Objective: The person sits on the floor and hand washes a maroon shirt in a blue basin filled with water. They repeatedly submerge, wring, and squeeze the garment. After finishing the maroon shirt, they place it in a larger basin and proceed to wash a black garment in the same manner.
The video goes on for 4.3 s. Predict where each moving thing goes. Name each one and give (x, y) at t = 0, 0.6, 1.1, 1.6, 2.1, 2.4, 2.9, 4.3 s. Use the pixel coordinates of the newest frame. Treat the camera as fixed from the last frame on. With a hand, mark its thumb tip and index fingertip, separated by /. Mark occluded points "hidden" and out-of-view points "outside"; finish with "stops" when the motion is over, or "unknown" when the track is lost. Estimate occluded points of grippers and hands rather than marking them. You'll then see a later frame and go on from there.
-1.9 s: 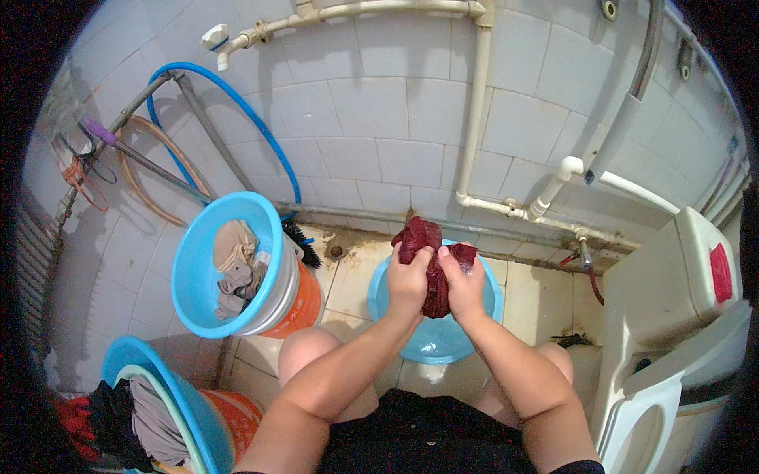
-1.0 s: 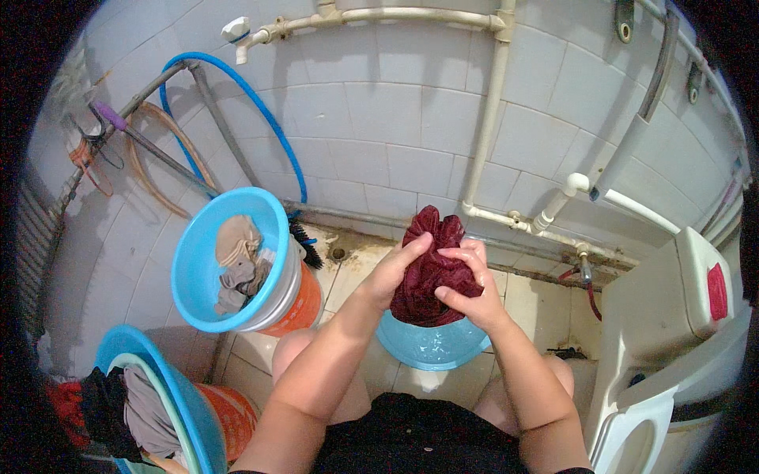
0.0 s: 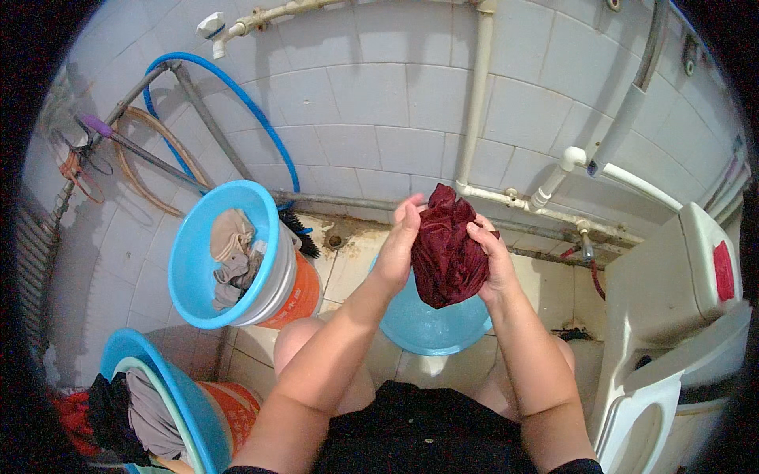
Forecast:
maroon garment: (448, 249) (428, 250) (433, 266) (420, 249) (419, 256) (426, 271) (433, 268) (444, 270)
left hand: (412, 206)/(430, 198) (413, 221)/(413, 198) (420, 240)/(422, 231) (373, 193)/(382, 188) (408, 229)/(430, 204) (405, 238)/(412, 184) (400, 239)/(402, 189) (409, 242)/(406, 233)
right hand: (470, 224)/(460, 212) (404, 292)/(436, 226) (446, 246)/(445, 240) (474, 239)/(480, 233) (455, 258)/(468, 209) (467, 255)/(471, 238) (496, 239)/(495, 238) (496, 238)/(507, 232)

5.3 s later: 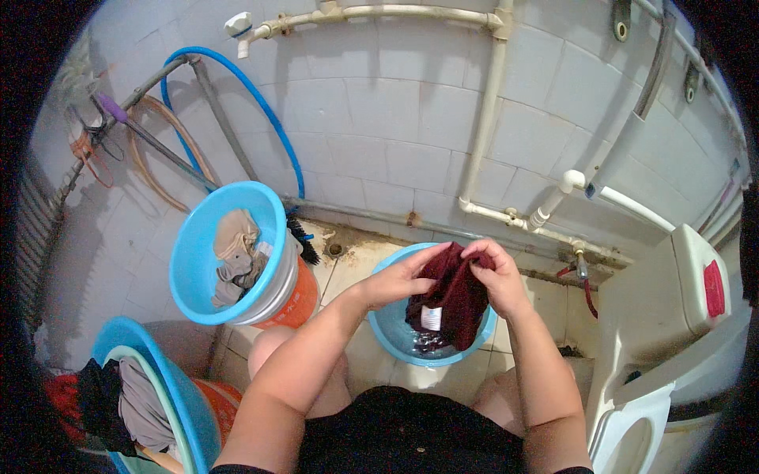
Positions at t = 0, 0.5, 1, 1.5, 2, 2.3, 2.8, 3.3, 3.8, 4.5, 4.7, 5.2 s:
maroon garment: (451, 296) (454, 284) (445, 300) (419, 325) (435, 286) (460, 231) (426, 298) (438, 301) (494, 183) (443, 265) (475, 262) (470, 257)
left hand: (437, 285)/(450, 247) (451, 260)/(444, 230) (450, 282)/(451, 272) (414, 331)/(418, 318) (431, 233)/(423, 223) (434, 174)/(436, 130) (422, 319)/(434, 308) (433, 278)/(437, 264) (451, 115)/(467, 98) (374, 256)/(375, 232) (403, 274)/(391, 234) (442, 271)/(437, 251)
right hand: (468, 269)/(465, 254) (485, 248)/(482, 239) (493, 254)/(496, 239) (503, 250)/(499, 242) (509, 255)/(503, 248) (513, 265)/(508, 260) (507, 259)/(503, 254) (491, 272)/(491, 257) (445, 310)/(487, 245) (498, 255)/(497, 230) (503, 243)/(499, 216) (516, 244)/(505, 226)

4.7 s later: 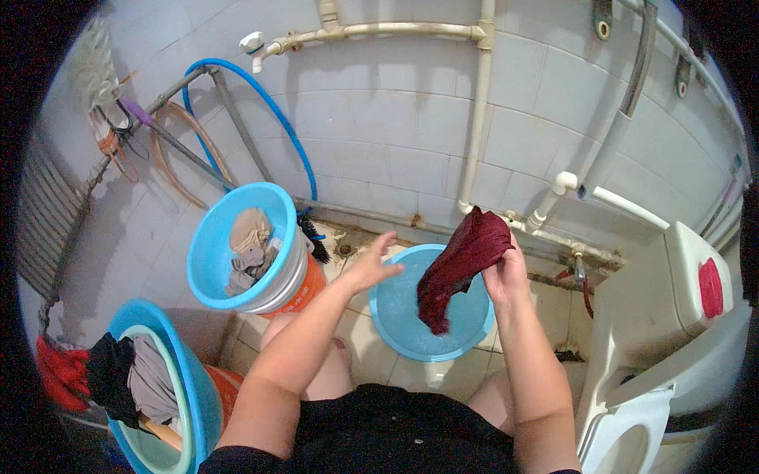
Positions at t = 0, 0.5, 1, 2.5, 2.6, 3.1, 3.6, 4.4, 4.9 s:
maroon garment: (465, 258) (463, 254) (432, 242) (444, 278) (438, 275) (439, 260) (440, 274) (253, 228) (262, 229)
left hand: (401, 270)/(391, 233) (437, 267)/(433, 248) (397, 236)/(391, 214) (428, 256)/(435, 255) (423, 254)/(431, 250) (424, 225)/(448, 238) (423, 246)/(429, 243) (232, 227)/(228, 223) (256, 223)/(255, 216)
right hand: (492, 241)/(489, 216) (504, 241)/(494, 225) (477, 257)/(449, 248) (459, 248)/(440, 248) (455, 248)/(438, 247) (455, 242)/(460, 228) (461, 244)/(444, 244) (459, 256)/(454, 250) (458, 257)/(453, 251)

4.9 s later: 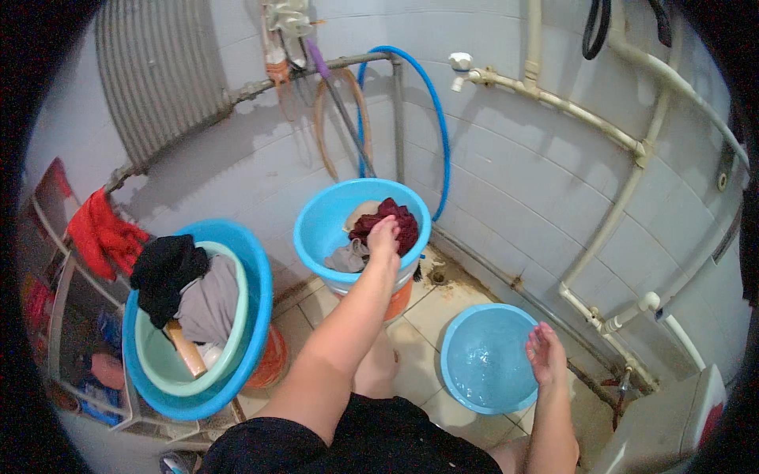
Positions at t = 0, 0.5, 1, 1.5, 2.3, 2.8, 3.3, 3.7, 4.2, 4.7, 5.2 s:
black shorts: (167, 273) (167, 273) (161, 273) (148, 167) (522, 342) (515, 363) (513, 371) (515, 382) (506, 379) (589, 314) (488, 368)
left hand: (390, 218)/(392, 212) (276, 200)/(276, 173) (175, 256)/(166, 238) (111, 127)/(117, 118) (501, 261)/(507, 266) (512, 329)/(519, 309) (516, 277)/(518, 263) (499, 278)/(504, 267) (523, 288)/(529, 284) (514, 280)/(519, 271) (494, 257)/(498, 253)
right hand: (545, 329)/(542, 323) (540, 319)/(537, 321) (539, 322)/(536, 324) (522, 332)/(517, 324) (559, 357)/(560, 348) (546, 356)/(550, 345) (472, 391)/(475, 355) (472, 393)/(473, 376) (538, 370)/(533, 355) (674, 286)/(670, 240) (497, 363)/(505, 335)

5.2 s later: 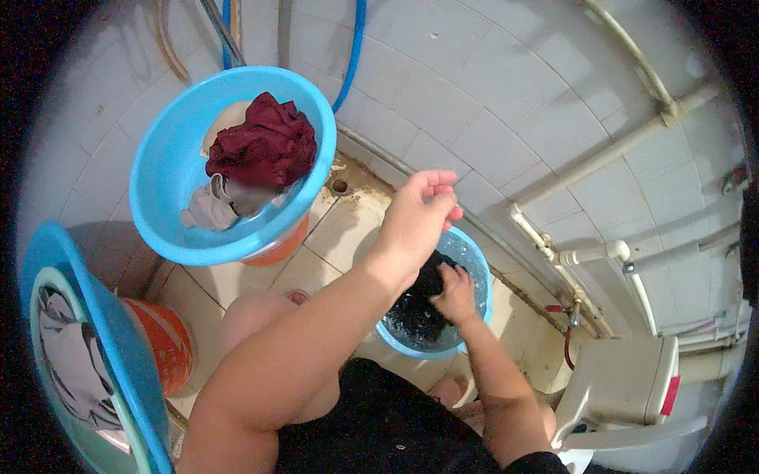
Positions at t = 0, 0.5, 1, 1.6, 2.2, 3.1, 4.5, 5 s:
black shorts: (423, 302) (456, 307) (475, 308) (472, 284) (492, 292) (478, 305) (443, 335) (325, 408)
left hand: (454, 192)/(453, 180) (460, 223)/(464, 213) (481, 305)/(505, 232) (494, 238)/(487, 222) (495, 242)/(489, 200) (480, 252)/(491, 261) (532, 227)/(462, 146) (250, 418)/(129, 200)
right hand: (435, 298)/(440, 264) (422, 313)/(412, 295) (517, 295)/(505, 260) (532, 312)/(534, 260) (544, 293)/(548, 269) (481, 312)/(519, 263) (435, 282)/(543, 170) (256, 306)/(335, 101)

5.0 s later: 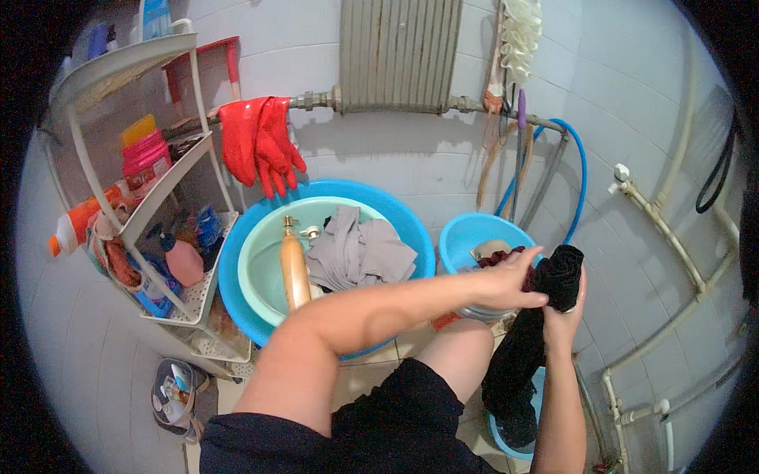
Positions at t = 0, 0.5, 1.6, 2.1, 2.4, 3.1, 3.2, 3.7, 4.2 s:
black shorts: (530, 338) (528, 345) (557, 369) (553, 377) (531, 356) (530, 354) (533, 357) (545, 363) (554, 375)
gray garment: (358, 251) (371, 254) (494, 203) (475, 255) stops
black garment with white trim: hidden hidden (358, 239) (358, 239) (359, 256) (362, 244) (364, 227) (461, 120) (498, 248)
left hand: (539, 302)/(537, 250) (369, 285)/(389, 235) (487, 182)/(473, 164) (463, 249)/(474, 222) (336, 283)/(372, 243) (346, 231)/(354, 207) (344, 207)/(349, 181) (438, 66)/(436, 36) (491, 222)/(505, 210)
right hand: (545, 290)/(579, 261) (549, 299)/(580, 269) (576, 345)/(611, 329) (576, 355)/(606, 339) (548, 325)/(579, 299) (546, 323)/(579, 294) (551, 325)/(583, 297) (560, 340)/(595, 317) (573, 358)/(607, 339)

